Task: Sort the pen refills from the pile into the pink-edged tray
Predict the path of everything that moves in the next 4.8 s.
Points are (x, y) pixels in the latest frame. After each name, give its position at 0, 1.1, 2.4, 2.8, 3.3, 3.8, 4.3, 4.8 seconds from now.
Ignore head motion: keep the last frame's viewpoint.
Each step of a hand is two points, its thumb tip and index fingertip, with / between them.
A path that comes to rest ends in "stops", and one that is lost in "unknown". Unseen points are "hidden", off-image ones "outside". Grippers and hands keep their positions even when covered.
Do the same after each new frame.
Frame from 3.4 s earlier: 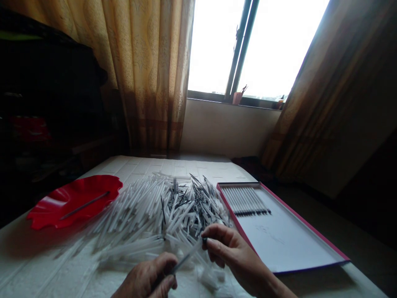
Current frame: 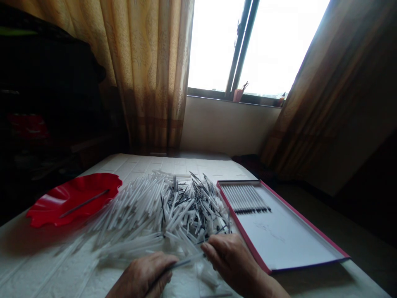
translucent pen with black refill: (182, 262) (181, 257) (175, 247) (161, 261) (172, 268) (168, 271) (174, 271) (175, 275)
clear pen cap: hidden hidden hidden hidden hidden (205, 261) (201, 268) (194, 272)
left hand: (167, 273)/(181, 263) (166, 268)/(179, 263) (160, 243)/(161, 242) (161, 242)/(164, 250) (174, 271)/(167, 290) (168, 275)/(174, 275) (169, 277)/(176, 278) (170, 283)/(178, 284)
right hand: (203, 244)/(216, 265) (207, 245)/(203, 245) (203, 254)/(206, 271) (198, 271)/(198, 286) (217, 291)/(207, 278) (210, 267)/(206, 269) (210, 273)/(200, 272) (200, 285)/(187, 272)

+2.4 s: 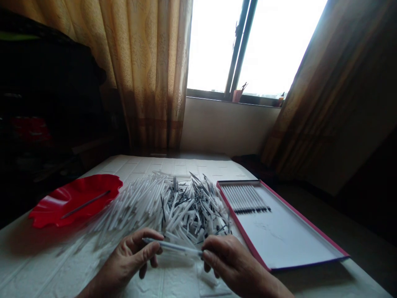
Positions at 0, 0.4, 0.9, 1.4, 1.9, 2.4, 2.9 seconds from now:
translucent pen with black refill: (175, 247) (161, 260) (172, 267) (168, 270) (174, 270) (175, 274) (177, 276)
clear pen cap: hidden hidden hidden (204, 260) (201, 267) (194, 271) (191, 271)
left hand: (160, 242)/(161, 241) (161, 242)/(164, 250) (174, 270)/(167, 289) (168, 274)/(174, 275) (169, 276)/(176, 277) (170, 282)/(178, 283) (171, 283)/(176, 292)
right hand: (202, 253)/(205, 270) (197, 270)/(198, 285) (216, 290)/(207, 278) (210, 266)/(205, 269) (209, 272)/(199, 271) (199, 284)/(187, 271) (192, 273)/(198, 287)

